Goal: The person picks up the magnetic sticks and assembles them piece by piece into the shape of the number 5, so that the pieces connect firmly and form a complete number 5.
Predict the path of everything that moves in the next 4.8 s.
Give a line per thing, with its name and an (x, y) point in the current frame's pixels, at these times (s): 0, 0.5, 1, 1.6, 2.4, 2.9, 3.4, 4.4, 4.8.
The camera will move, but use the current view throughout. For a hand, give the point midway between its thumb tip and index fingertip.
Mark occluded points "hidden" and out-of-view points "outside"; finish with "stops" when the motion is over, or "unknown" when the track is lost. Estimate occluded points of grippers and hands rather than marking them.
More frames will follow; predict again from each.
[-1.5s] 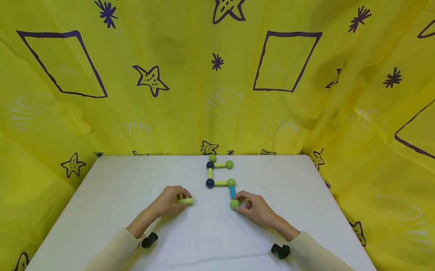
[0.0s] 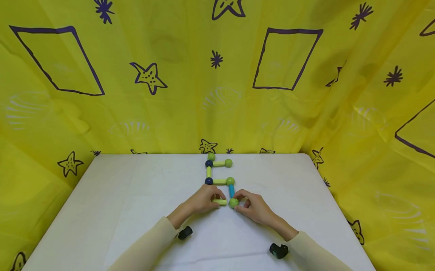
green magnetic ball: (211, 157) (211, 157) (211, 157) (211, 157) (211, 157) (211, 156) (212, 155) (210, 152) (200, 160)
left hand: (226, 203) (227, 204) (227, 203) (222, 181) (217, 156) (216, 153) (218, 153) (215, 152) (205, 160)

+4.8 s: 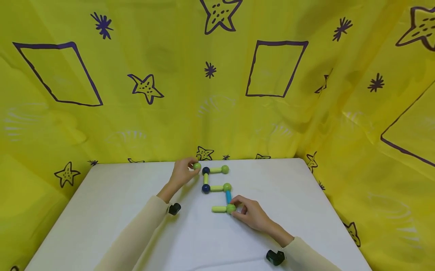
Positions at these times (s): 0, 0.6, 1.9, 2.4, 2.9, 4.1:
green magnetic ball: (196, 166) (187, 182) (196, 206) (204, 210) (207, 209) (206, 205)
left hand: (202, 166) (192, 182) (201, 207) (209, 211) (211, 211) (210, 206)

